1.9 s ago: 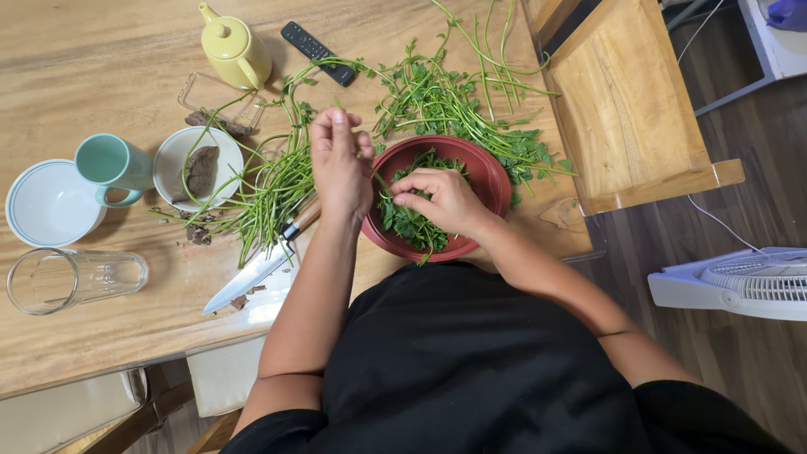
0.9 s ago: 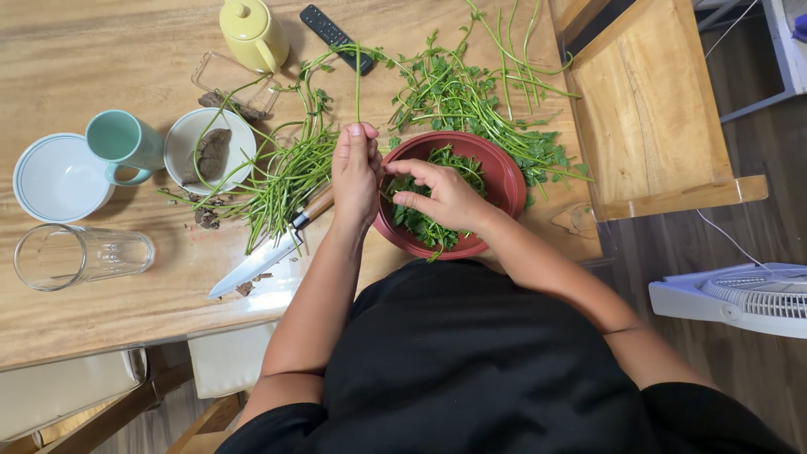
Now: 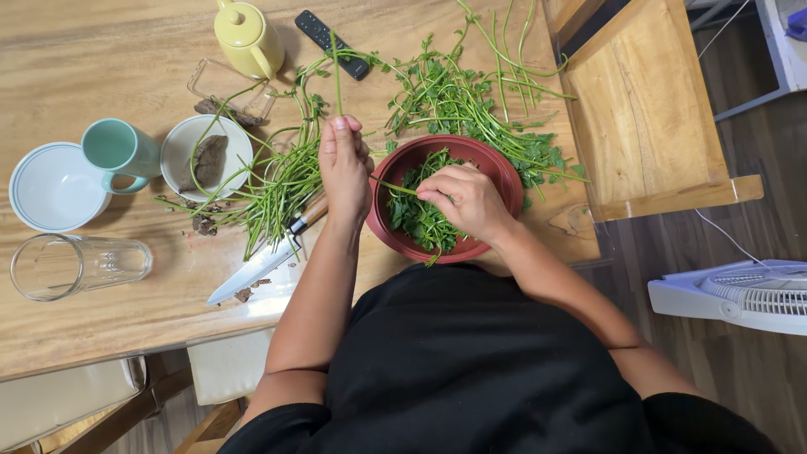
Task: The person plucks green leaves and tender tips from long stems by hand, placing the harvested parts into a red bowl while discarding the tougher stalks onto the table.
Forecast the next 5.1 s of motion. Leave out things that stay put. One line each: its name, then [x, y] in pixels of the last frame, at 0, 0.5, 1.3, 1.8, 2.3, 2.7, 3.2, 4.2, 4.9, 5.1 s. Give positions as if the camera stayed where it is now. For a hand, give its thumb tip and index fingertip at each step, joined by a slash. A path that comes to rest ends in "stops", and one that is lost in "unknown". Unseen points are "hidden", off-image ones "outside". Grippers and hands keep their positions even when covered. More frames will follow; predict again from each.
black remote control: [332, 44] [332, 44] [309, 21] outside outside [410, 13] outside outside [422, 41] [414, 51]
thin green stem: [345, 136] [303, 146] hidden hidden hidden hidden hidden hidden hidden hidden
left hand: [338, 120]/[357, 131] [312, 155]/[311, 153] [338, 83]/[320, 58] [360, 80]/[346, 40] [417, 69]/[420, 27] [402, 64]/[392, 27] [354, 16]/[354, 10] [324, 28]/[307, 0] [406, 90]/[402, 59] [400, 97]/[395, 63]
right hand: [422, 194]/[423, 189] [453, 203]/[447, 198] [310, 37]/[314, 12] outside outside outside [409, 1]/outside [378, 64]/[378, 57] [463, 22]/[446, 16] [454, 28]/[435, 23]

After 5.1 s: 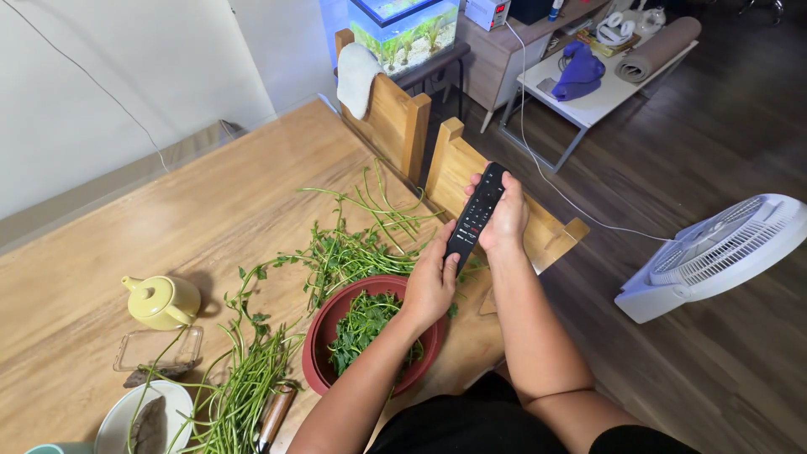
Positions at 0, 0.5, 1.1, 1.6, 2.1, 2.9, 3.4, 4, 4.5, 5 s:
black remote control: [475, 217] [431, 202] [356, 130] [352, 134] [344, 164] stops
long leafy green stem: [269, 262] [269, 262] [269, 262] [269, 262] [404, 245] outside outside outside outside outside
left hand: [456, 255]/[452, 220] [425, 234]/[417, 204] [348, 165]/[339, 138] [344, 161]/[335, 139] [391, 215]/[380, 207] [428, 275]/[425, 262] [337, 327]/[340, 316] [273, 291]/[270, 273] [491, 378]/[485, 325] [505, 391]/[498, 382]
right hand: [508, 173]/[488, 165] [459, 180]/[428, 184] [421, 173]/[418, 159] [395, 192]/[388, 173] [432, 184]/[433, 177] [530, 215]/[532, 212] [599, 206]/[596, 210] [643, 239]/[640, 241] [534, 356]/[517, 340] [514, 386]/[514, 377]

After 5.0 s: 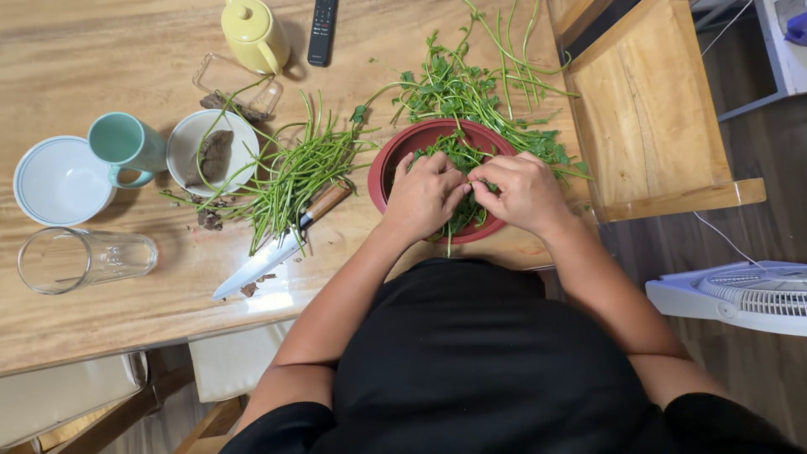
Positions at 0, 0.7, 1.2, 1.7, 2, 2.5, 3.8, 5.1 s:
long leafy green stem: [464, 183] [459, 189] [437, 149] [414, 163] [402, 148] [413, 174] [437, 166] [436, 155]
left hand: [467, 189]/[461, 184] [456, 161]/[464, 147] [412, 128]/[423, 123] [387, 134]/[400, 138] [357, 122]/[369, 124] [350, 134]/[362, 128] [423, 107]/[435, 108] [413, 128]/[418, 134]
right hand: [475, 183]/[475, 178] [463, 168]/[456, 165] [477, 165]/[466, 143] [455, 188]/[454, 180] [456, 188]/[448, 165] [435, 194]/[438, 179] [458, 179]/[442, 160] [476, 162]/[478, 157]

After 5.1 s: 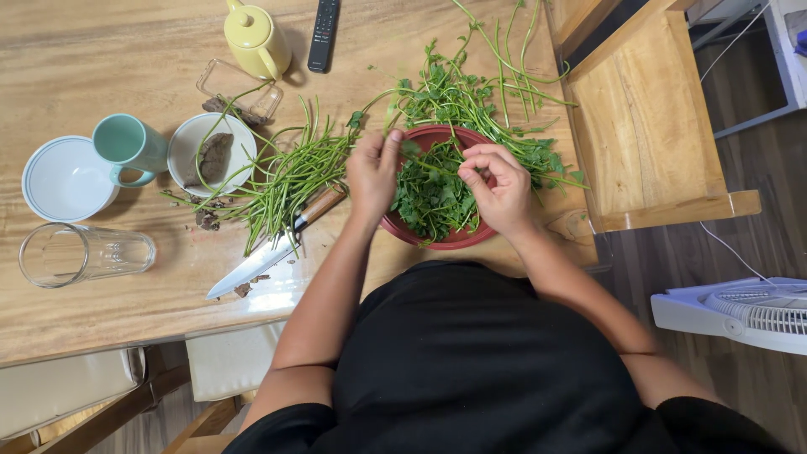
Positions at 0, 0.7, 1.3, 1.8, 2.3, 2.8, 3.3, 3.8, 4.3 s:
long leafy green stem: [422, 159] [414, 145] [383, 129] [281, 144] hidden hidden hidden hidden hidden
curved leafy green stem: hidden hidden hidden [459, 134] [449, 130] [425, 145] [446, 147] [432, 139] [455, 160]
left hand: [400, 132]/[406, 137] [408, 138]/[418, 139] [389, 135]/[397, 131] [292, 158]/[290, 137] [388, 170]/[392, 136] [413, 100]/[432, 100] [437, 159]/[445, 164] [406, 153]/[418, 165] [445, 164]/[448, 154]
right hand: [462, 167]/[464, 162] [454, 156]/[453, 143] [439, 178]/[430, 175] [455, 210]/[437, 188] [455, 147]/[460, 136] [429, 192]/[430, 171] [480, 135]/[483, 114] [481, 146]/[474, 136] [488, 147]/[467, 143]

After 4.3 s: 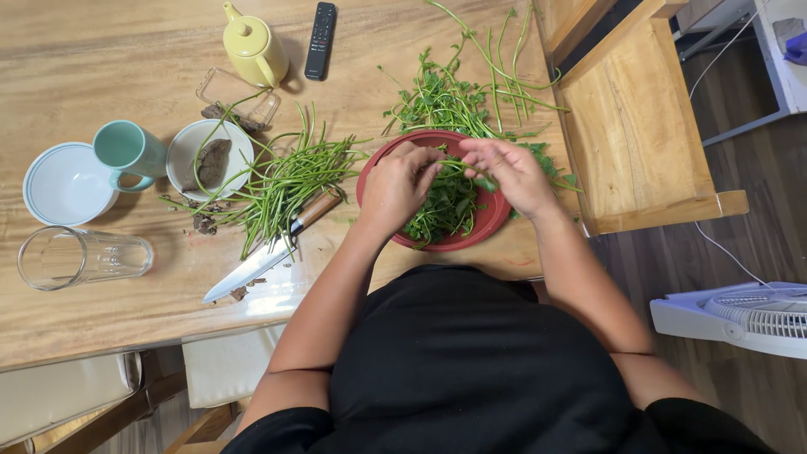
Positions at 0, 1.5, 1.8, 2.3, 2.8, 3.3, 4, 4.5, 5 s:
curved leafy green stem: [449, 164] [446, 161] [426, 162] [408, 175] [426, 146] [401, 126] [460, 215] [416, 163] [354, 134]
left hand: [440, 167]/[443, 158] [428, 169]/[433, 168] [414, 158]/[418, 160] [386, 135]/[413, 137] [423, 160]/[431, 144] [397, 137]/[405, 114] [422, 169]/[434, 144] [421, 161]/[418, 162] [349, 129]/[352, 128]
right hand: [482, 152]/[462, 148] [480, 155]/[478, 147] [481, 161]/[480, 155] [453, 178]/[462, 161] [434, 173]/[436, 171] [453, 179]/[440, 166] [435, 198]/[436, 191] [436, 184]/[440, 180] [439, 189]/[431, 173]

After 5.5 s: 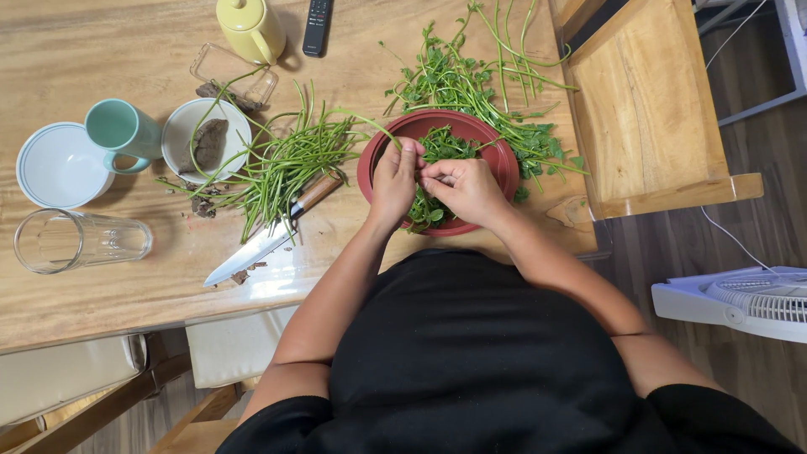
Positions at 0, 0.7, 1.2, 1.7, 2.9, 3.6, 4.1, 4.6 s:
curved leafy green stem: [385, 131] [323, 117] [295, 121] [353, 142] [285, 138] hidden hidden hidden
green stem with leafy shoots: hidden hidden hidden hidden [508, 118] [422, 97] [438, 111] [441, 124]
left hand: [413, 144]/[424, 154] [323, 105]/[339, 111] [273, 102]/[292, 106] [333, 109]/[343, 114] [294, 162]/[270, 146] [448, 104]/[454, 101] [412, 136]/[411, 172] [363, 132]/[351, 170]
right hand: [425, 181]/[421, 175] [429, 179]/[425, 154] [425, 192]/[425, 184] [415, 180]/[416, 172] [504, 130]/[505, 122] [448, 161]/[448, 146] [463, 118]/[476, 79] [517, 114]/[505, 115]

